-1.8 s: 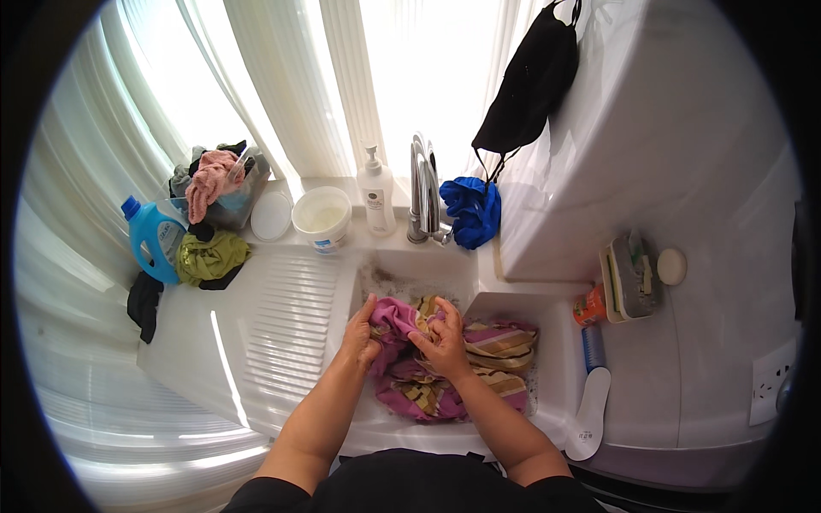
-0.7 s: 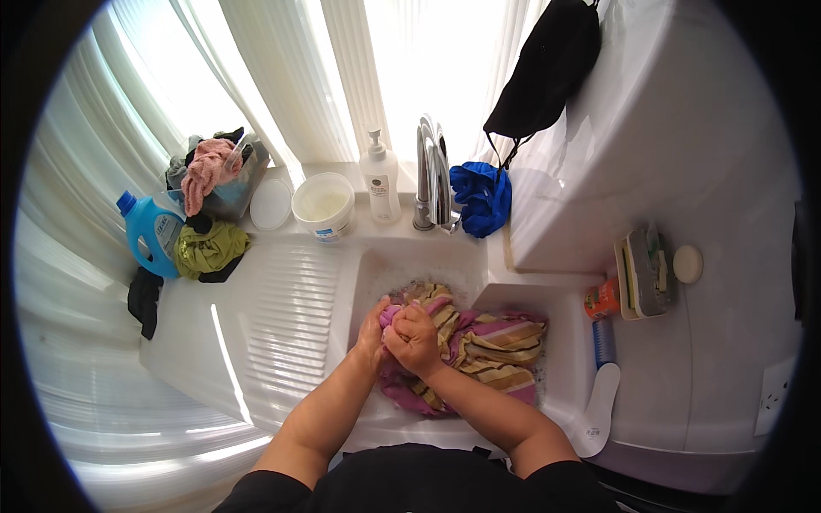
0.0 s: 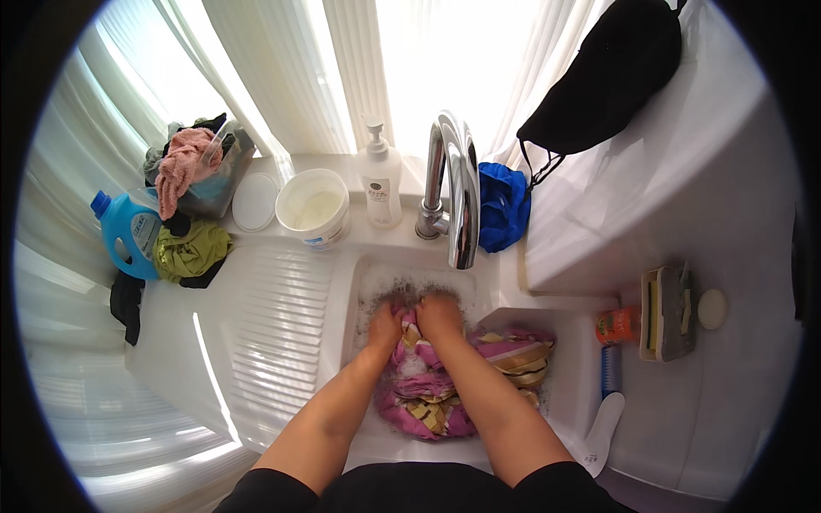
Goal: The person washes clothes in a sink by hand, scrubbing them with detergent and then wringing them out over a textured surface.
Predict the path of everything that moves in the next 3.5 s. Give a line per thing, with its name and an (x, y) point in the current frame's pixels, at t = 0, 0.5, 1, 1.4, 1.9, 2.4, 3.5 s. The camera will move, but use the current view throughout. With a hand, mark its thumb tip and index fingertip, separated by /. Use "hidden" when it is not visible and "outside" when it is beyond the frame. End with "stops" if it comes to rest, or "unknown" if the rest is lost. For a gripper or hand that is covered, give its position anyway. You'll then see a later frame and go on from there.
pink and yellow striped cloth: (439, 378) (440, 372) (463, 374) (463, 378) (461, 375) (455, 380) (449, 382)
left hand: (404, 311)/(393, 305) (381, 294)/(387, 295) (405, 309)/(418, 320) (402, 323)/(415, 332) (401, 321)/(414, 327) (382, 326)/(396, 331) (402, 319)/(395, 311)
right hand: (415, 309)/(428, 304) (418, 306)/(417, 309) (402, 353)/(409, 348) (404, 343)/(407, 344) (410, 323)/(415, 330) (382, 347)/(392, 357) (426, 310)/(430, 304)

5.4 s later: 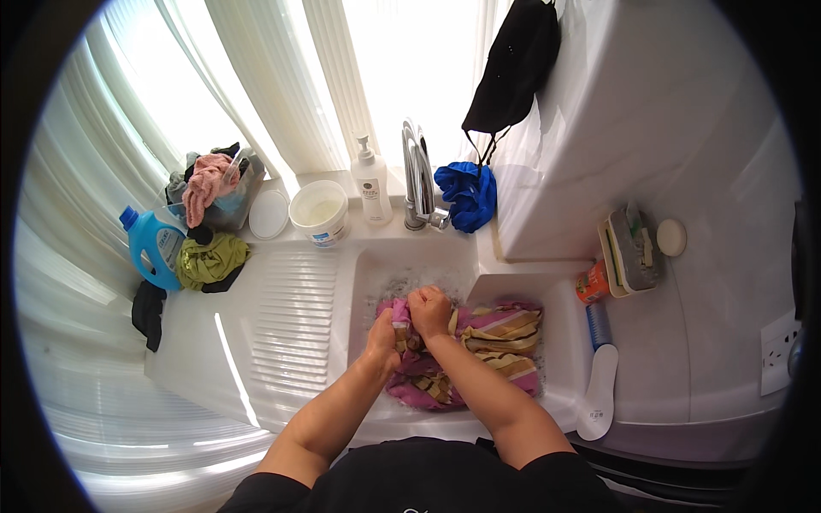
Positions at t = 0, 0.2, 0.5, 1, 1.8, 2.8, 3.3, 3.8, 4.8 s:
pink and yellow striped cloth: (459, 349) (458, 346) (443, 349) (417, 340) (400, 337) (324, 339) (320, 348) (376, 324) (371, 330)
left hand: (393, 308)/(404, 307) (385, 311)/(395, 315) (380, 290)/(394, 295) (342, 253)/(347, 252) (305, 310)/(293, 312) (256, 296)/(305, 279) (264, 298)/(272, 277) (312, 287)/(310, 287) (306, 300)/(301, 294)
right hand: (406, 296)/(414, 307) (369, 343)/(373, 338) (427, 280)/(437, 293) (420, 296)/(434, 290) (342, 353)/(352, 337) (298, 294)/(313, 294) (289, 328)/(305, 295) (308, 312)/(321, 298) (309, 319)/(318, 295)

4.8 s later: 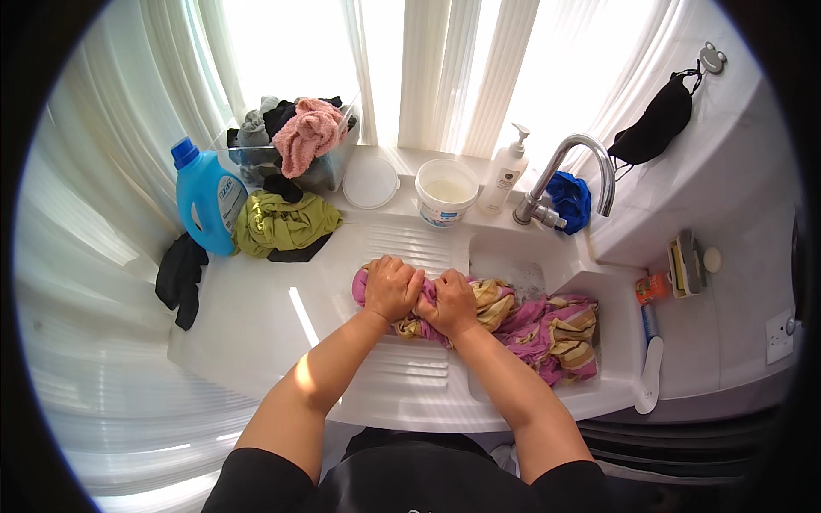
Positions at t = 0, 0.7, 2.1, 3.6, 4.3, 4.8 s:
pink and yellow striped cloth: (490, 314) (487, 313) (497, 320) (504, 324) (501, 309) (508, 315)
left hand: (423, 279)/(413, 272) (402, 273)/(403, 263) (411, 295)/(399, 298) (409, 318)/(400, 324) (411, 256)/(404, 251) (411, 253)/(404, 260)
right hand: (418, 299)/(429, 275) (398, 297)/(407, 272) (408, 316)/(416, 297) (410, 329)/(419, 318) (429, 253)/(436, 252) (424, 260)/(429, 265)

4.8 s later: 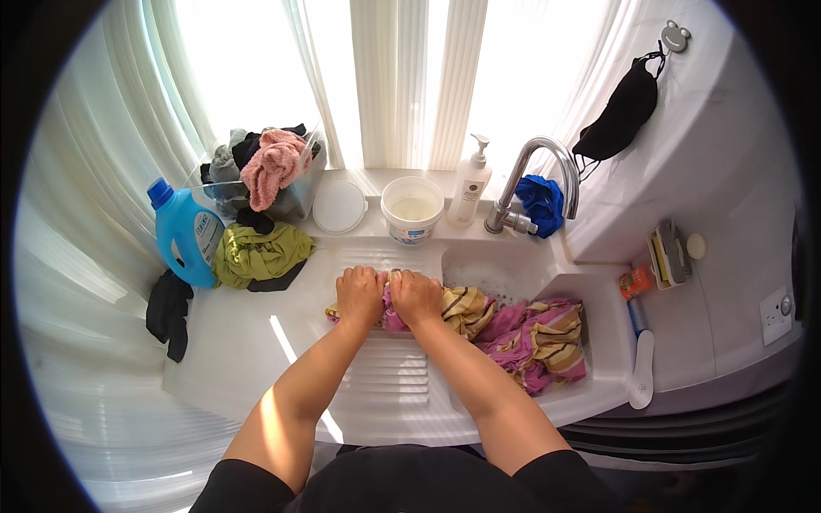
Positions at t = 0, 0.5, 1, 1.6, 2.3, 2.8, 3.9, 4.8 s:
pink and yellow striped cloth: (485, 324) (510, 334) (509, 334) (501, 349) (509, 325) (477, 328) (469, 328) (470, 332)
left hand: (381, 273)/(376, 280) (425, 323)/(407, 302) (486, 298)/(485, 271) (467, 304)/(465, 300) (450, 258)/(452, 266) (398, 288)/(376, 279) (392, 300)/(383, 290) (390, 297)/(377, 303)
right hand: (394, 279)/(401, 282) (448, 329)/(456, 294) (524, 308)/(535, 289) (485, 302)/(492, 300) (495, 297)/(494, 293) (384, 326)/(400, 292) (386, 322)/(392, 303) (380, 338)/(394, 304)

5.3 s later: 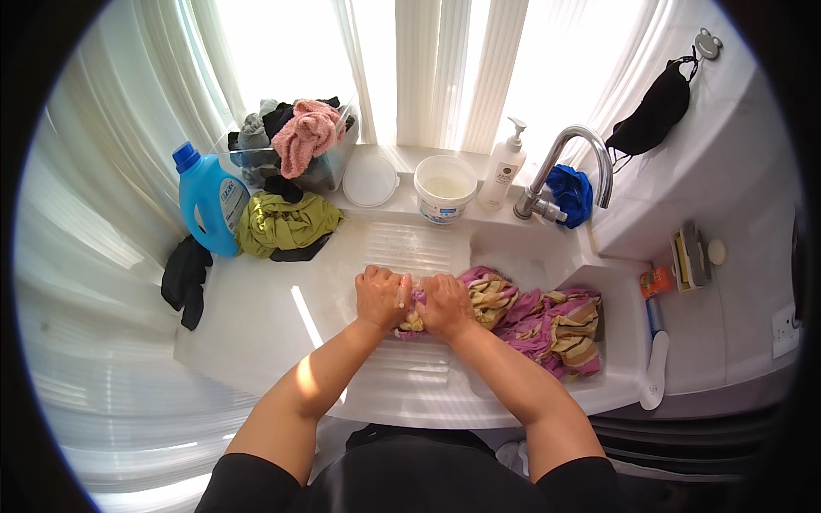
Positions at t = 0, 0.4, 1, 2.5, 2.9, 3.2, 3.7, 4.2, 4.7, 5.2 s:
pink and yellow striped cloth: (498, 318) (500, 329) (505, 328) (506, 327) (520, 317) (516, 323) (542, 318) (534, 320) (516, 351) (534, 325)
left hand: (410, 283)/(401, 284) (411, 339)/(401, 336) (414, 335)/(401, 333) (432, 363)/(417, 330) (424, 287)/(410, 288) (426, 332)/(416, 298) (483, 267)/(493, 278) (505, 288)/(497, 247) (496, 305)/(487, 298) (505, 294)/(507, 243)
right hand: (418, 304)/(424, 285) (411, 357)/(416, 331) (406, 358)/(415, 335) (421, 347)/(426, 320) (426, 307)/(436, 268) (480, 337)/(488, 291) (575, 292)/(580, 278) (539, 277)/(548, 254) (511, 320)/(510, 313) (541, 273)/(537, 276)

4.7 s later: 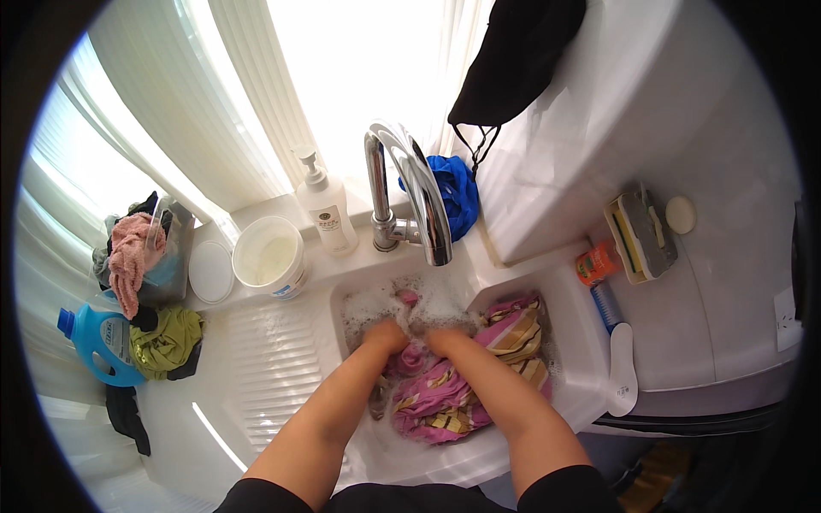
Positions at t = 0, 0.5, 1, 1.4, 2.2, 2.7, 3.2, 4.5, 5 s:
pink and yellow striped cloth: (449, 378) (446, 365) (439, 368) (431, 360) (448, 366) (463, 382) (316, 430) (367, 378) (358, 385)
left hand: (407, 338)/(399, 329) (404, 334)/(383, 279) (376, 325)/(365, 305) (316, 314)/(320, 306) (276, 342)/(282, 317) (390, 401)/(390, 341) (121, 328)/(115, 293) (300, 392)/(278, 369) (277, 391)/(260, 386)
right hand: (433, 346)/(431, 336) (430, 309)/(431, 308) (415, 322)/(432, 281) (450, 358)/(460, 345) (553, 292)/(556, 277) (475, 366)/(477, 354) (600, 280)/(492, 234) (306, 401)/(307, 364) (285, 395)/(291, 355)

